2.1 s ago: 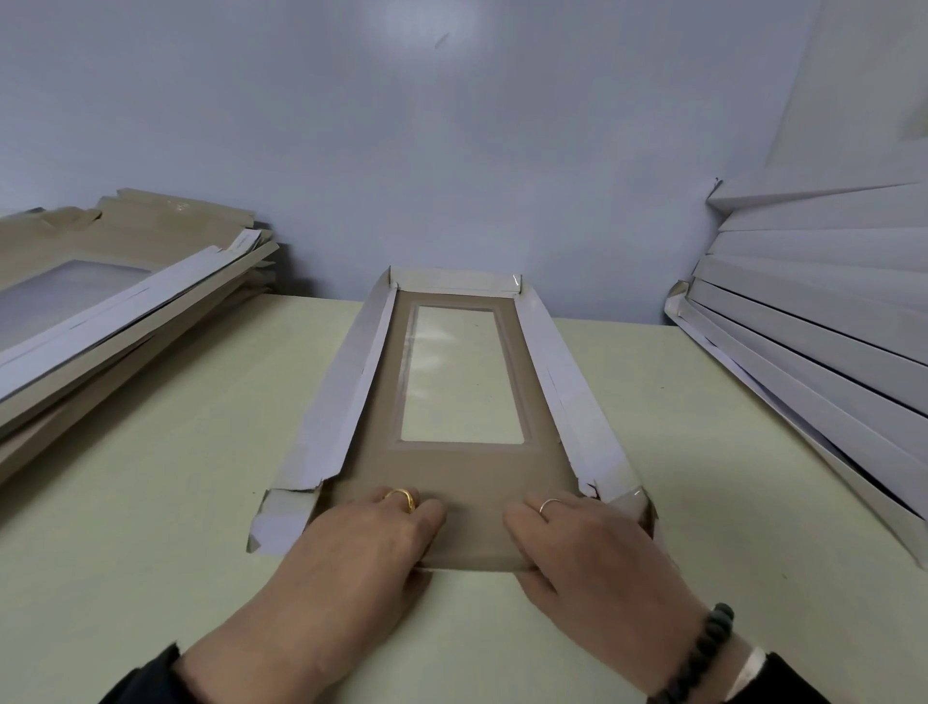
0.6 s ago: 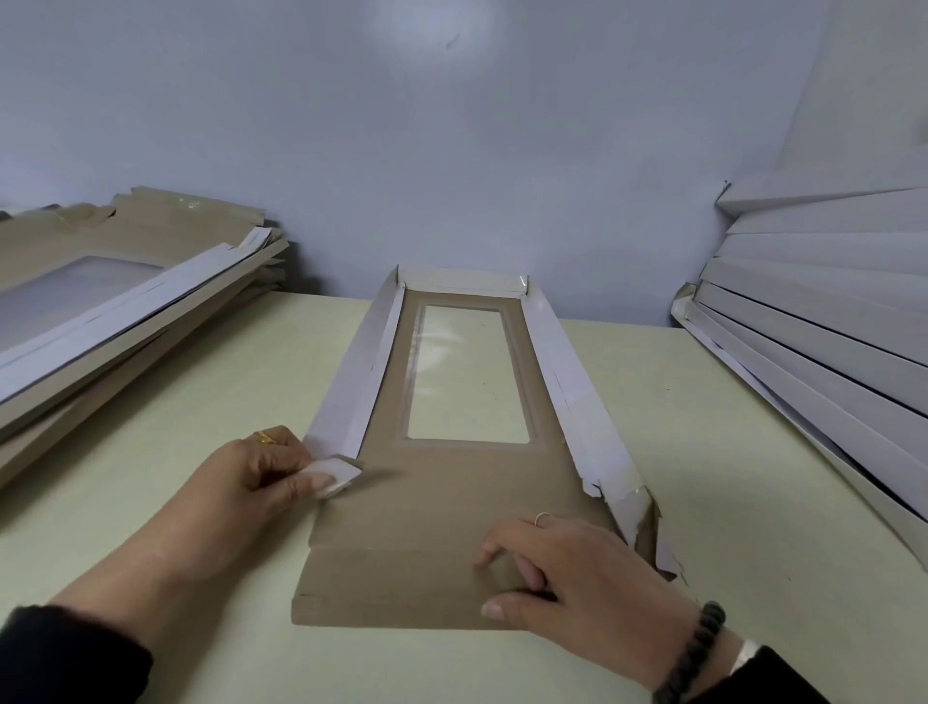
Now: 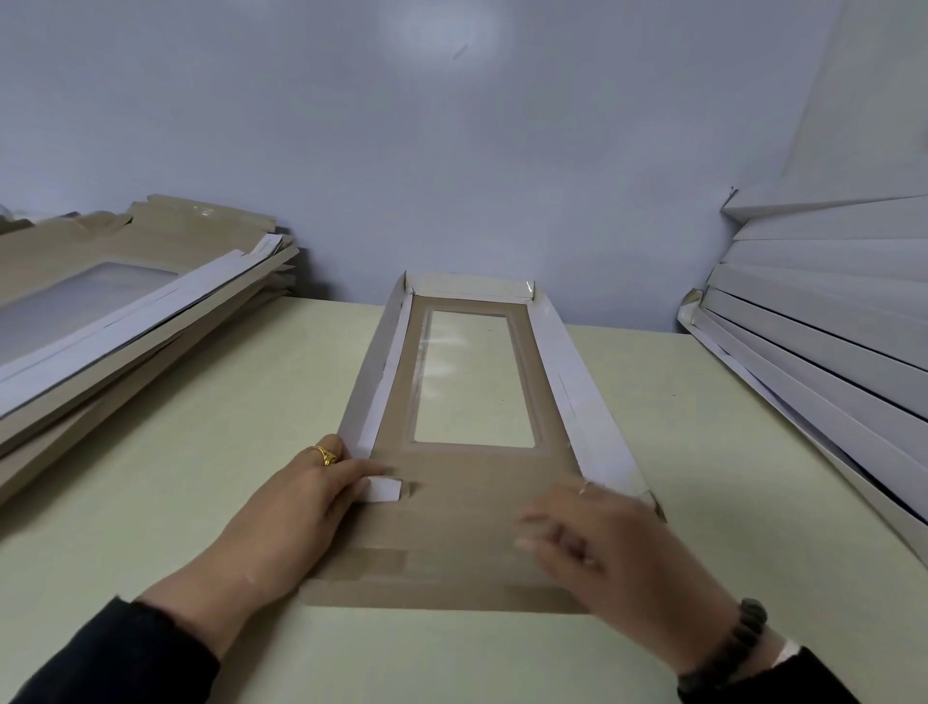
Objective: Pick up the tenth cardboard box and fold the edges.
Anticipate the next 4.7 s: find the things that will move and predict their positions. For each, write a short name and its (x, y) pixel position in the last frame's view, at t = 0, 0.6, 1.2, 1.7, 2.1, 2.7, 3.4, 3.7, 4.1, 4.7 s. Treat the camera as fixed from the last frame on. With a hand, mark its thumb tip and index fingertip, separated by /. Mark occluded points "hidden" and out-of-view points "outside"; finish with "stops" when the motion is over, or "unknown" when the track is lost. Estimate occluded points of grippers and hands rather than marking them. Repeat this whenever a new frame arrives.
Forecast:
left hand: (364, 462)/(401, 448) (362, 467)/(400, 456) (354, 469)/(390, 444) (338, 479)/(369, 493) (305, 511)/(366, 478) (349, 482)/(379, 481) (375, 460)/(343, 500) (373, 476)/(364, 427) (422, 473)/(396, 498) (513, 552)/(492, 555)
right hand: (512, 538)/(505, 530) (672, 523)/(613, 522) (638, 504)/(634, 497) (694, 564)/(588, 501) (633, 592)/(586, 494) (617, 508)/(613, 507) (608, 510)/(601, 484) (603, 519)/(605, 519) (598, 506)/(621, 528) (543, 522)/(528, 519)

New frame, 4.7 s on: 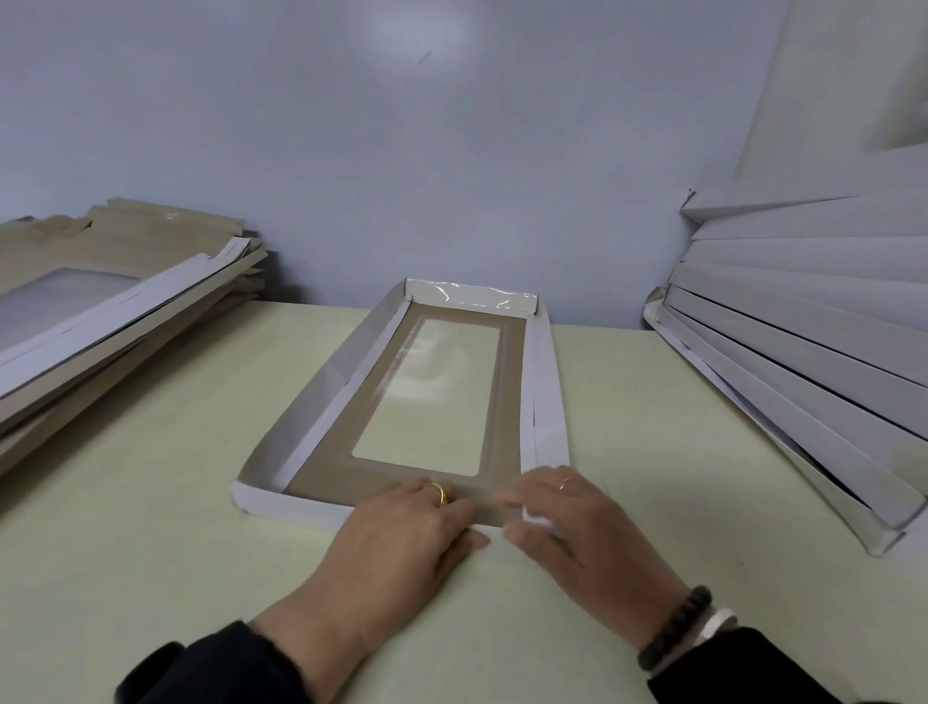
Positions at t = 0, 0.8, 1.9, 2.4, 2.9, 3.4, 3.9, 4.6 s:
white and brown cardboard box with clear window: (432, 401) (428, 400) (429, 400) (469, 394) (471, 394) (465, 396) stops
left hand: (476, 544)/(456, 548) (480, 541)/(442, 560) (483, 524)/(449, 547) (456, 514)/(467, 505) (410, 460)/(405, 504) (381, 436)/(397, 450) (379, 432)/(383, 463) (400, 431)/(374, 463)
right hand: (502, 513)/(491, 512) (538, 454)/(497, 452) (495, 536)/(506, 540) (485, 519)/(440, 503) (503, 536)/(463, 526) (490, 529)/(460, 523) (484, 519)/(462, 515) (493, 584)/(470, 558)

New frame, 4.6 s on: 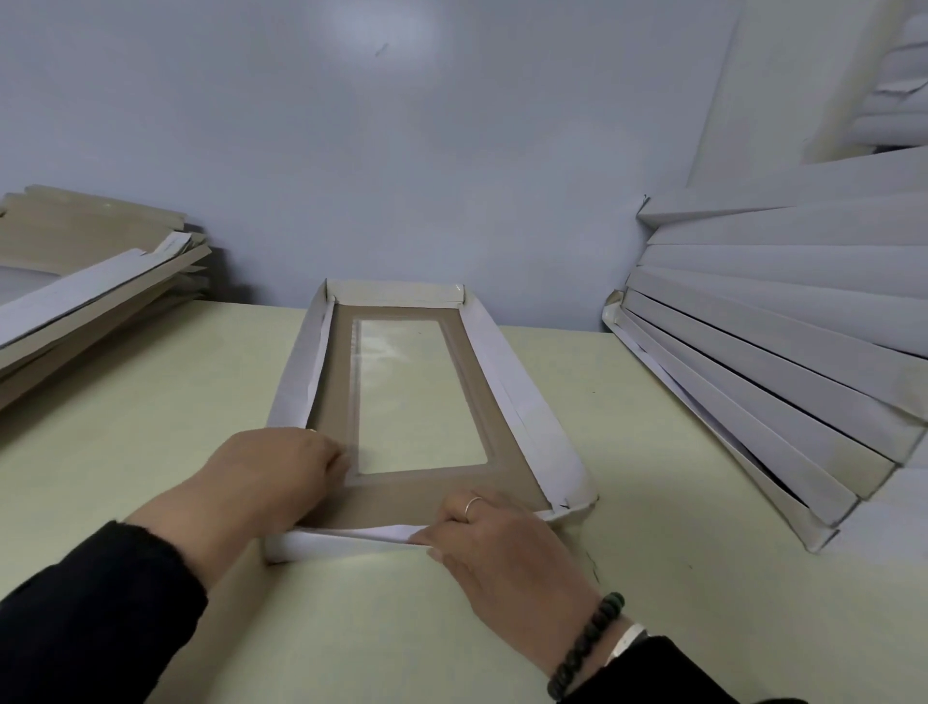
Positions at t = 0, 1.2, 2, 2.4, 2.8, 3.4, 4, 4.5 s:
white and brown cardboard box with clear window: (415, 402) (404, 393) (313, 407) (336, 416) (368, 421) (415, 422) (412, 416) (413, 413)
left hand: (349, 441)/(321, 476) (414, 533)/(401, 525) (425, 469)/(422, 484) (431, 475)/(427, 475) (279, 484)/(262, 507) (176, 515)/(168, 510) (165, 503)/(159, 491) (176, 506)/(156, 520)
right hand: (445, 601)/(420, 576) (428, 551)/(434, 551) (496, 541)/(486, 518) (498, 528)/(499, 525) (555, 528)/(554, 512) (594, 494)/(616, 437) (619, 486)/(630, 448) (611, 491)/(599, 458)

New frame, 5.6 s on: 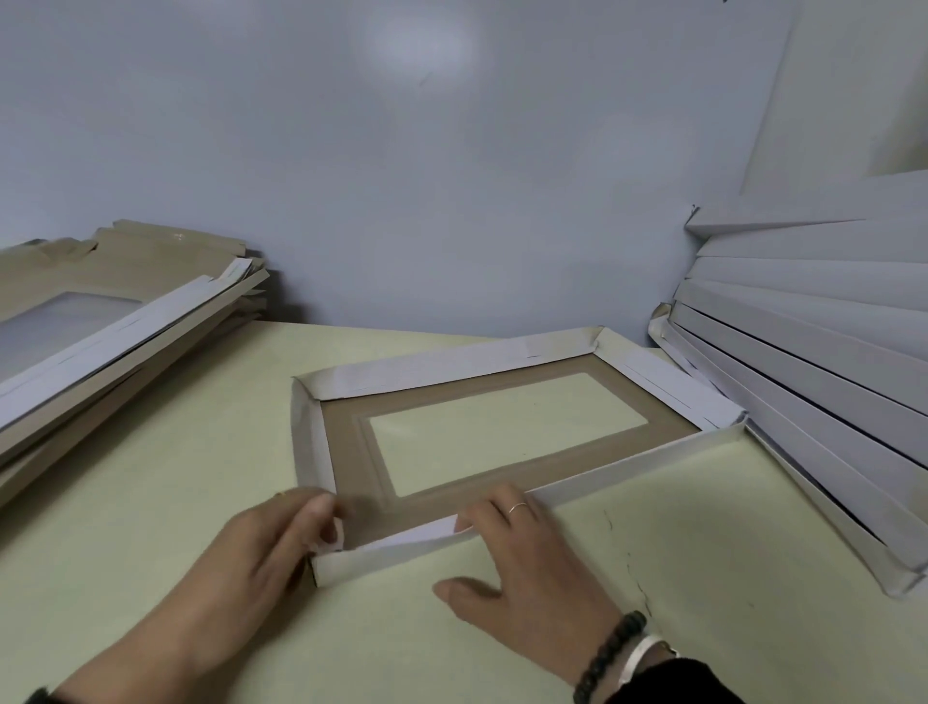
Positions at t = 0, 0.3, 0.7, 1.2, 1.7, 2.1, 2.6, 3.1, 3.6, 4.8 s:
white and brown cardboard box with clear window: (505, 433) (485, 435) (444, 420) (434, 410) (429, 409) (434, 412) (410, 423) (429, 434) (443, 438) (429, 442)
left hand: (341, 494)/(352, 538) (309, 547)/(323, 547) (433, 564)/(393, 589) (389, 544)/(374, 557) (398, 558)/(362, 586) (346, 517)/(419, 514) (486, 521)/(466, 540) (353, 481)/(359, 481) (253, 496)/(234, 500) (168, 536)/(173, 502)
right hand: (436, 584)/(447, 524) (462, 543)/(490, 529) (437, 604)/(468, 589) (536, 582)/(532, 575) (539, 552)/(520, 527) (504, 514)/(548, 546) (561, 569)/(559, 556) (619, 560)/(627, 537) (649, 508)/(677, 536) (661, 519)/(677, 505)

